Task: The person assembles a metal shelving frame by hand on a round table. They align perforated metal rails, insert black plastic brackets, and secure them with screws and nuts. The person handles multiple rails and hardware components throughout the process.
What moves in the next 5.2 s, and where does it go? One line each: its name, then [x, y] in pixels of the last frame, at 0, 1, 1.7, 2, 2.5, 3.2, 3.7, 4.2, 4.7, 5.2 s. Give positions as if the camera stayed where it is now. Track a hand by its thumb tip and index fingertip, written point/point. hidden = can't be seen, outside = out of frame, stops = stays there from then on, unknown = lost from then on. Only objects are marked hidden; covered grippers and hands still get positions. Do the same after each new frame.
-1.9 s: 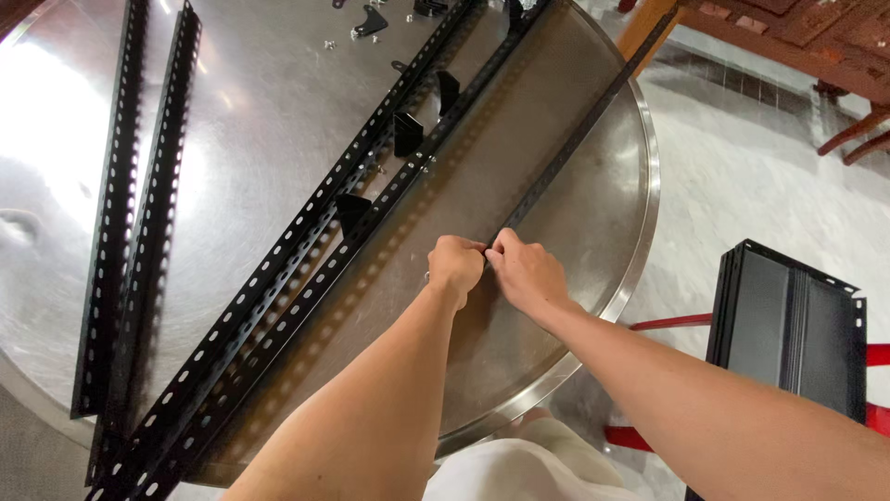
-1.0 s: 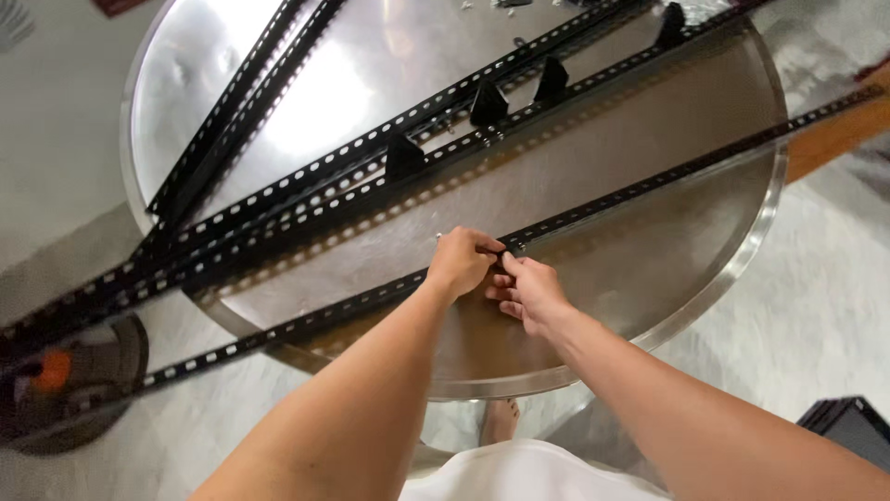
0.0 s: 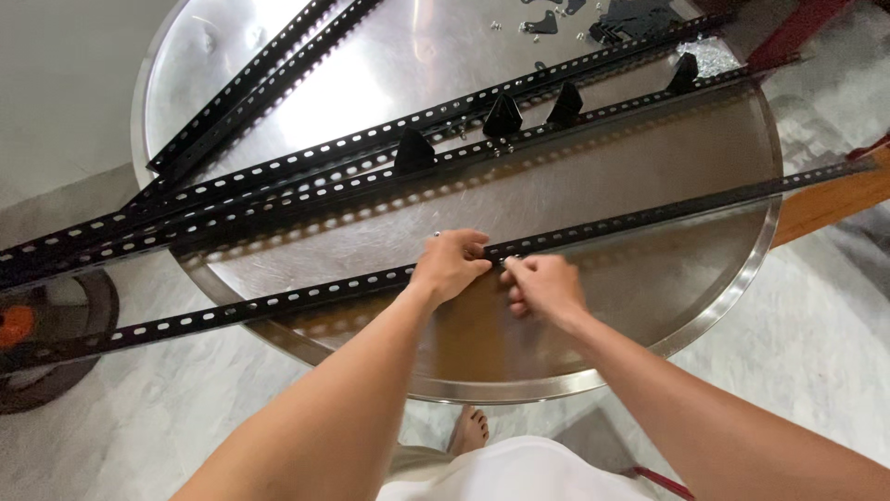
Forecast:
long black perforated rail with bolted joint: [495, 253] [470, 250] [451, 175] [444, 172] [438, 208] [446, 232] [473, 213] stops
small silver bolt: [509, 260] [531, 180] [545, 199] hidden hidden hidden hidden hidden hidden hidden
left hand: [485, 265]/[484, 242] [422, 260]/[413, 259] [382, 175]/[380, 196] [389, 174]/[373, 203] [390, 254]/[374, 250] [393, 259]/[388, 247] [449, 220]/[422, 232] [478, 114]/[471, 104] [467, 128]/[457, 105] [486, 84]/[486, 84]
right hand: [512, 262]/[509, 279] [532, 184]/[528, 190] [551, 194]/[540, 186] [545, 192]/[531, 200] [530, 227]/[515, 236] [491, 192]/[488, 202] [526, 155]/[508, 158] [528, 83]/[539, 74] [508, 74]/[516, 72] [524, 80]/[518, 81]

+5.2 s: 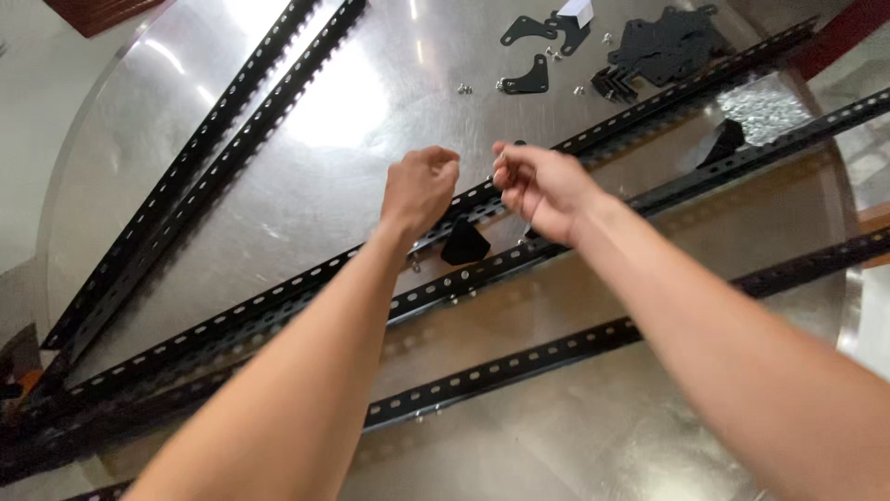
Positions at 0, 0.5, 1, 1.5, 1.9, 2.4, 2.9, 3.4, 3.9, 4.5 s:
long black perforated rail with bolted joint: [426, 398] [426, 398] [416, 417] [419, 418] [426, 422] [436, 427] [458, 397] [462, 399] [461, 400] [469, 398]
left hand: [455, 164]/[459, 156] [408, 410]/[401, 385] [400, 429]/[413, 421] [397, 440]/[415, 431] [405, 441]/[419, 433] [417, 448]/[422, 432] [460, 388]/[457, 361] [458, 381]/[441, 368] [471, 376]/[457, 368] [478, 376]/[457, 365]
right hand: [509, 153]/[501, 152] [500, 343]/[496, 340] [446, 395]/[455, 381] [448, 398]/[456, 374] [457, 403]/[459, 378] [467, 403]/[470, 375] [465, 395]/[473, 351] [478, 339]/[481, 336] [466, 351]/[459, 345] [470, 356]/[480, 348]

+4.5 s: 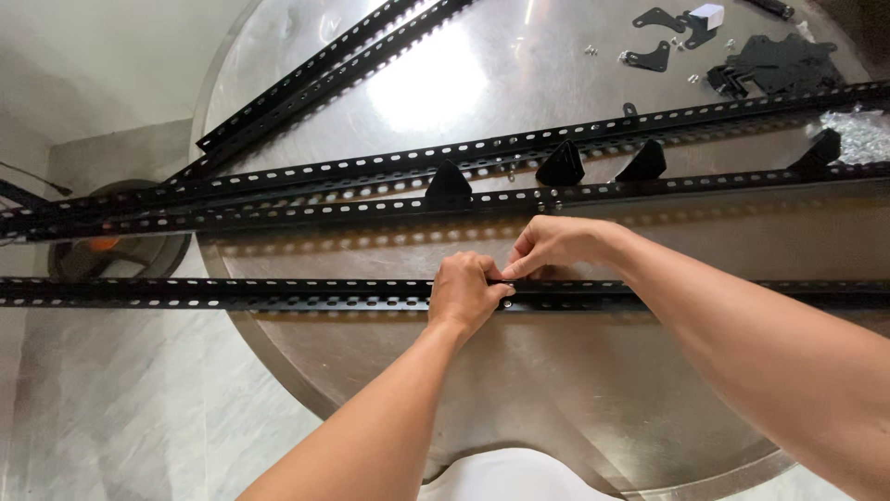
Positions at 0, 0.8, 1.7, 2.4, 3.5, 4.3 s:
small silver bolt: [503, 277] [508, 291] stops
left hand: [511, 291]/[496, 279] [510, 293]/[493, 292] [499, 294]/[492, 299] stops

